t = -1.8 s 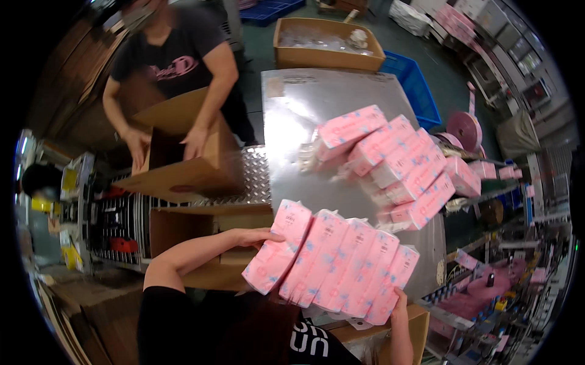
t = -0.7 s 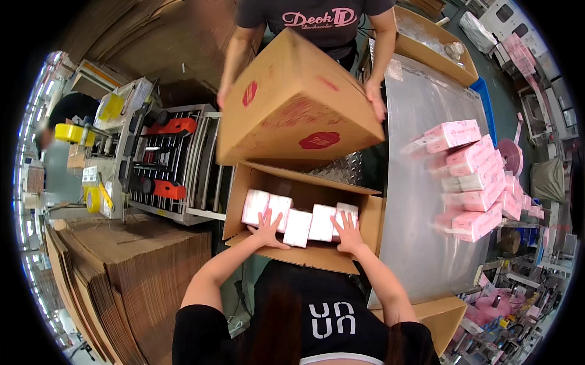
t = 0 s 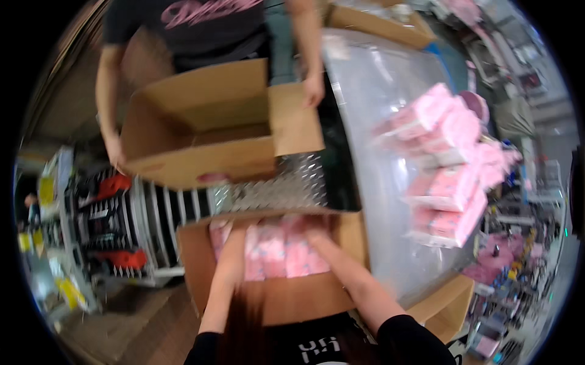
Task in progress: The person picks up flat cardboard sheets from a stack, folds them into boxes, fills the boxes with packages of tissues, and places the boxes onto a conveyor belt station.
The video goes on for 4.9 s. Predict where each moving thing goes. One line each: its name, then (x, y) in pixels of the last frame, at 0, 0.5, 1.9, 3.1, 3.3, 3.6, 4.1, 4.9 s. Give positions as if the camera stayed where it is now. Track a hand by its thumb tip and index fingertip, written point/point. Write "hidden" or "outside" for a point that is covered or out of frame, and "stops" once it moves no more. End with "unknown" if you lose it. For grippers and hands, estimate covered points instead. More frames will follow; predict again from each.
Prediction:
row of pink tissue packs: (272, 248) (274, 248) (281, 257) (281, 257) (281, 257) (281, 257) hidden hidden
row of pink tissue packs: hidden hidden (410, 206) (424, 229) (416, 238) (411, 248) (290, 258) (277, 250)
left hand: (256, 217)/(248, 207) (272, 249)/(272, 234) (394, 215)/(375, 176) (391, 205)/(374, 190) (385, 220)/(365, 215) (371, 250)/(357, 225) (210, 321)/(204, 288) (222, 234)/(229, 211)
right hand: (298, 225)/(301, 216) (427, 209)/(430, 195) (438, 214)/(451, 200) (460, 239)/(448, 236) (449, 258)/(437, 254) (452, 263)/(441, 250) (373, 279)/(368, 256) (315, 218)/(307, 209)

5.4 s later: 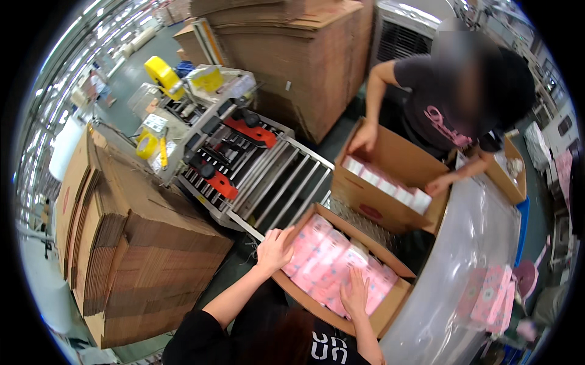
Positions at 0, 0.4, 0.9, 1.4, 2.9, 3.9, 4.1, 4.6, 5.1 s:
brown cardboard box: (343, 272) (328, 244) (274, 183) (267, 194) (183, 156) hidden hidden hidden hidden
row of pink tissue packs: (336, 269) (329, 245) (277, 196) hidden hidden hidden hidden hidden hidden
brown cardboard box: (73, 196) (73, 196) (73, 196) (73, 196) (75, 203) (74, 200) (71, 203) (68, 194) (260, 228)
left hand: (296, 248)/(294, 230) (288, 204)/(296, 200) (262, 195)/(272, 177) (268, 193)/(271, 181) (92, 170)/(92, 162) (87, 188)/(86, 182) (82, 194)/(80, 191) (65, 178)/(63, 174) (161, 242)/(181, 221)
right hand: (346, 283)/(356, 269) (339, 245)/(357, 233) (267, 245)/(288, 225) (308, 235)/(319, 241) (299, 262)/(302, 250) (342, 308)/(348, 298) (337, 314)/(343, 305) (342, 317)/(348, 309) (327, 297)/(337, 282)

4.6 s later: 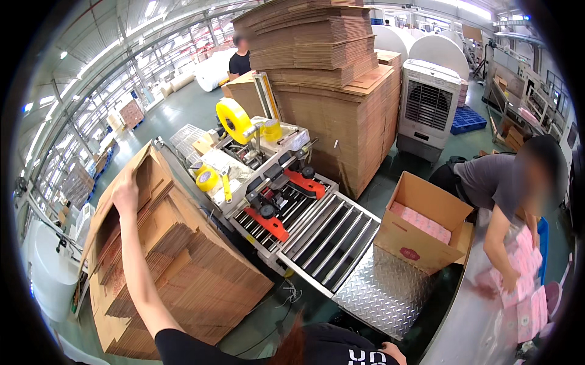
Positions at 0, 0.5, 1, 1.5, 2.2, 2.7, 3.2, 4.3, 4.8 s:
brown cardboard box: (114, 201) (324, 256) (368, 301) (391, 304) (395, 303) (343, 284) (397, 296) (387, 293) (395, 297)
left hand: (133, 178)/(132, 175) (286, 233)/(290, 228) (324, 277)/(326, 265) (339, 298)/(341, 301) (392, 275)/(394, 259) (297, 225)/(302, 227) (334, 273)/(337, 268) (350, 273)/(350, 259) (374, 320)/(390, 314)
right hand: (378, 350)/(383, 344) (380, 310)/(389, 294) (416, 321)/(429, 313) (440, 310)/(448, 317) (411, 334)/(443, 319) (383, 316)/(384, 316) (356, 304)/(369, 288) outside outside

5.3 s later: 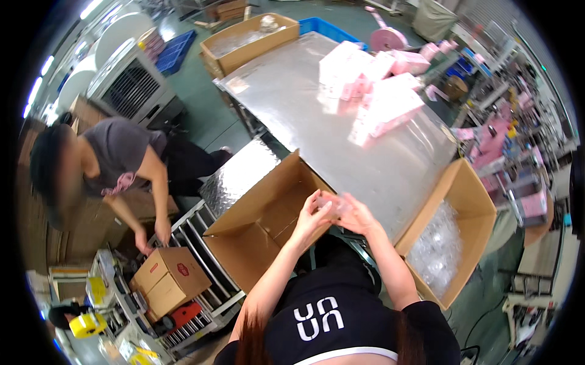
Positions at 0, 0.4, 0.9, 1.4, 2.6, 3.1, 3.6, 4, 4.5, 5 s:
brown cardboard box: (265, 224) (265, 224) (265, 224) (265, 224) (265, 224) (265, 224) (265, 224) (286, 241) (277, 234) (277, 234)
small clear plastic packet: (331, 207) (306, 202) hidden hidden hidden hidden hidden hidden hidden hidden
row of pink tissue packs: hidden hidden hidden (372, 92) (377, 139) (373, 169) (299, 155) (283, 247) (279, 230) (276, 226)
left hand: (326, 208)/(314, 193) (308, 200)/(301, 199) (312, 190)/(310, 189) (356, 73)/(341, 62) (340, 130)/(319, 103) (326, 169)/(324, 174) (248, 224)/(240, 202) (240, 292)/(239, 282) (281, 249)/(249, 233) (266, 227)/(251, 224)
right hand: (347, 193)/(328, 190) (401, 160)/(394, 156) (419, 119)/(420, 112) (374, 85)/(380, 82) (417, 134)/(428, 135) (425, 165)/(416, 167) (380, 142)/(362, 128) (346, 213)/(324, 204) (311, 214)/(292, 201) (302, 203)/(286, 195)

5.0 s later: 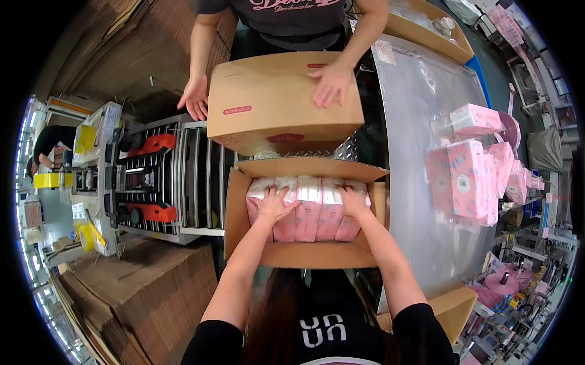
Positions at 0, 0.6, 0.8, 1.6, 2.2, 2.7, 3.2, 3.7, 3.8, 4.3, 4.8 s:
row of pink tissue packs: (307, 210) (304, 234) (314, 223) stops
row of pink tissue packs: hidden (467, 182) (467, 179) (454, 208) (450, 197) (449, 223) (428, 247) (412, 244) (414, 238) (303, 229) (305, 233)
left hand: (299, 206)/(286, 188) (279, 211)/(275, 202) (300, 210)/(298, 203) (445, 168)/(450, 140) (424, 178)/(433, 156) (445, 204)/(443, 161) (416, 235)/(405, 193) (395, 234)/(384, 218) (392, 234)/(384, 212) (231, 273)/(235, 250) (253, 263)/(264, 230)
right hand: (345, 209)/(339, 189) (329, 229)/(325, 225) (452, 183)/(453, 175) (449, 237)/(472, 227) (486, 190)/(490, 185) (489, 232)/(507, 224) (453, 275)/(459, 269) (460, 265)/(450, 257) (464, 260)/(455, 251) (377, 269)/(377, 242) (354, 258)/(339, 226)

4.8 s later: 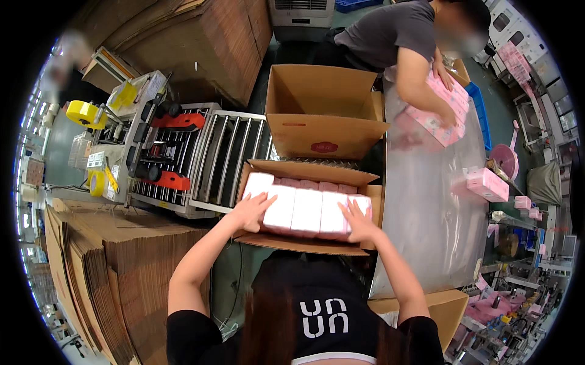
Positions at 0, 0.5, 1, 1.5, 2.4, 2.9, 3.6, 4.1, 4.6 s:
brown cardboard box: (309, 208) (309, 208) (304, 192) (230, 159) (218, 165) (177, 144) (145, 165) (145, 165) hidden
row of pink tissue packs: (307, 210) (304, 212) (305, 201) (236, 169) hidden hidden hidden hidden hidden
flat cardboard sheet: (55, 255) (55, 255) (55, 255) (55, 255) (55, 255) (55, 255) (54, 288) (65, 313) (108, 279)
left hand: (257, 225)/(272, 196) (269, 197)/(270, 181) (241, 192)/(247, 171) (212, 167)/(207, 147) (214, 163)/(217, 153) (175, 148)/(176, 141) (68, 255)/(64, 251) (78, 314)/(76, 311) outside/(197, 361)
right hand: (349, 237)/(338, 204) (344, 191)/(341, 179) (292, 182)/(304, 171) (252, 205)/(276, 189) (261, 196)/(267, 197) (227, 168)/(234, 163) (242, 208)/(243, 206) (299, 233)/(300, 230) (295, 239)/(296, 230)

